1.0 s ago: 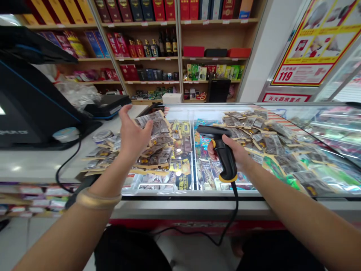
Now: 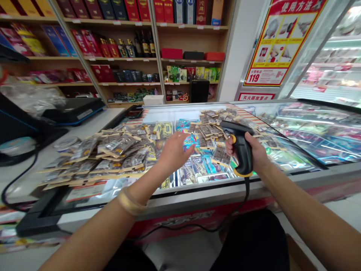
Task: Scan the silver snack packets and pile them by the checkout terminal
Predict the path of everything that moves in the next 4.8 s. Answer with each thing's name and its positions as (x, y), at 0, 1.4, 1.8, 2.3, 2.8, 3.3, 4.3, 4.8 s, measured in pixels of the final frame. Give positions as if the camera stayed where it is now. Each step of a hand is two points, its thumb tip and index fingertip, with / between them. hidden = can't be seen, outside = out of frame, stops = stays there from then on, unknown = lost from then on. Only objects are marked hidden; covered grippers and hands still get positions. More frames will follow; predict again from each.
black and yellow barcode scanner: (241, 146) (249, 160) (248, 160) (206, 150) (194, 151) (237, 141) (233, 150) (232, 152)
silver snack packet: hidden (207, 134) (206, 133) (131, 124) (102, 141) (108, 140) stops
left hand: (193, 145)/(191, 137) (203, 133)/(204, 122) (203, 133)/(204, 122) (133, 124)/(127, 115) (110, 135)/(110, 131) (192, 137)/(189, 135) (187, 130)/(184, 132) (190, 131)/(187, 135)
right hand: (245, 133)/(233, 144) (249, 147)/(242, 159) (249, 147)/(241, 158) (207, 135)/(199, 149) (193, 136)/(187, 150) (240, 128)/(230, 138) (234, 138)/(226, 148) (230, 140)/(224, 151)

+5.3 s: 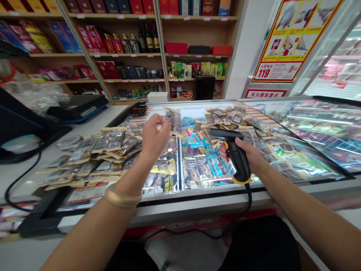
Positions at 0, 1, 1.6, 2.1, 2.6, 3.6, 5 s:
black and yellow barcode scanner: (235, 153) (189, 155) (247, 143) (244, 146) (246, 146) (239, 150) (227, 148)
silver snack packet: (172, 122) (114, 135) (119, 132) (119, 132) (119, 132) (119, 132) hidden
silver snack packet: hidden hidden (211, 133) (216, 135) (208, 132) (197, 119) (117, 144)
left hand: (166, 124)/(164, 128) (128, 133)/(119, 123) (207, 137)/(204, 129) (214, 139)/(213, 135) (205, 134)/(201, 134) (191, 124)/(188, 123) (174, 138)/(171, 122)
right hand: (236, 139)/(228, 150) (186, 139)/(182, 153) (249, 128)/(238, 140) (245, 131)/(235, 143) (246, 133)/(238, 145) (238, 136)/(230, 146) (227, 133)/(217, 146)

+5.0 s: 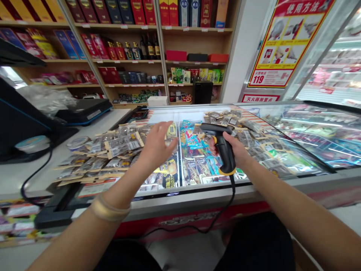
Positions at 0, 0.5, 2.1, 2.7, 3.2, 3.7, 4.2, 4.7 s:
black and yellow barcode scanner: (223, 146) (241, 149) (222, 150) (179, 159) (208, 151) (327, 165) (325, 161) (306, 162)
silver snack packet: hidden (206, 134) (151, 118) (123, 144) hidden hidden hidden hidden
silver snack packet: hidden hidden hidden hidden hidden hidden (273, 150) (256, 152)
left hand: (176, 138)/(173, 123) (213, 143)/(197, 136) (149, 119)/(137, 104) (114, 147)/(103, 137) (138, 129)/(132, 113) (269, 164)/(268, 148) (286, 163)/(287, 150) (265, 165)/(269, 156)
right hand: (223, 132)/(215, 144) (242, 136)/(236, 148) (221, 137)/(215, 149) (175, 147)/(174, 159) (208, 137)/(200, 150) (339, 151)/(312, 159) (338, 148)/(313, 154) (315, 148)/(294, 156)

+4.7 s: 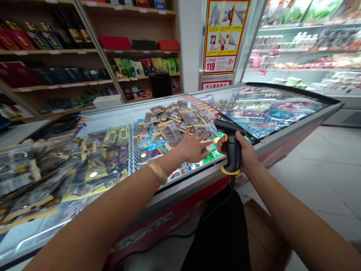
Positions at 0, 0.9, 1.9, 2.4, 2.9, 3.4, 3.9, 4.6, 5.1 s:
black and yellow barcode scanner: (232, 145) (200, 155) (177, 163) (109, 189) (133, 180) (202, 157) (198, 163) (192, 170) (182, 172)
silver snack packet: (202, 143) (160, 146) (140, 138) outside hidden hidden hidden hidden hidden
silver snack packet: hidden hidden hidden hidden hidden (167, 160) (150, 141) (148, 142) (127, 140)
left hand: (209, 154)/(213, 143) (168, 158)/(159, 147) (139, 143)/(132, 128) outside (1, 168)/outside (170, 169)/(170, 151) (154, 145)/(154, 140) (151, 144)/(151, 138) (132, 144)/(116, 129)
right hand: (236, 131)/(224, 141) (201, 138)/(192, 151) (178, 145)/(169, 158) (104, 172)/(107, 185) (131, 161)/(127, 175) (206, 141)/(196, 153) (200, 149)/(191, 160) (185, 159)/(185, 167) (177, 156)/(176, 168)

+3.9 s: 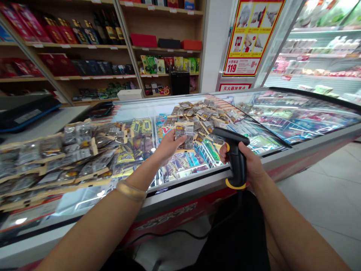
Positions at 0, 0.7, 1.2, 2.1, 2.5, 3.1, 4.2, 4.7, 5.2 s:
black and yellow barcode scanner: (235, 156) (228, 162) (220, 161) (146, 169) (171, 162) (223, 152) (223, 154) (223, 154) (177, 164)
silver snack packet: (184, 132) (181, 133) (166, 128) (51, 151) hidden hidden hidden hidden hidden
silver snack packet: hidden hidden hidden hidden hidden (176, 130) (186, 138) (178, 133) (64, 162)
left hand: (189, 136)/(187, 131) (184, 135)/(183, 129) (172, 131)/(156, 117) (75, 156)/(45, 141) (68, 144)/(40, 130) (180, 137)/(169, 127) (185, 147)/(183, 144) (170, 142)/(168, 135) (41, 170)/(31, 153)
right hand: (240, 142)/(226, 152) (223, 151)/(218, 159) (218, 146)/(211, 158) (137, 154)/(140, 166) (166, 146)/(163, 159) (224, 137)/(216, 149) (224, 140)/(215, 152) (225, 140)/(214, 151) (176, 152)/(170, 162)

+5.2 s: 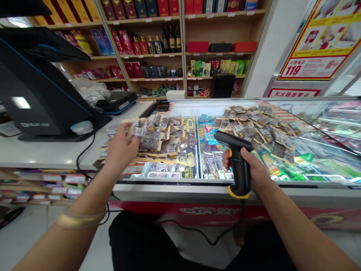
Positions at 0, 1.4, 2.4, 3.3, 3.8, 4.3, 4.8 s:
black and yellow barcode scanner: (239, 161) (306, 163) (309, 162) (240, 162) (240, 164) (325, 164) (351, 166)
silver snack packet: hidden (242, 127) (266, 134) (126, 130) (123, 136) (134, 134) hidden
left hand: (137, 140)/(133, 127) (241, 132)/(232, 121) (254, 142)/(255, 136) (113, 127)/(109, 121) (126, 133)/(118, 125) (230, 129)/(228, 120) (294, 158)/(296, 142)
right hand: (242, 149)/(229, 158) (317, 148)/(292, 156) (323, 149)/(296, 158) (246, 149)/(230, 158) (245, 150)/(229, 160) (346, 150)/(312, 157) outside/(338, 158)

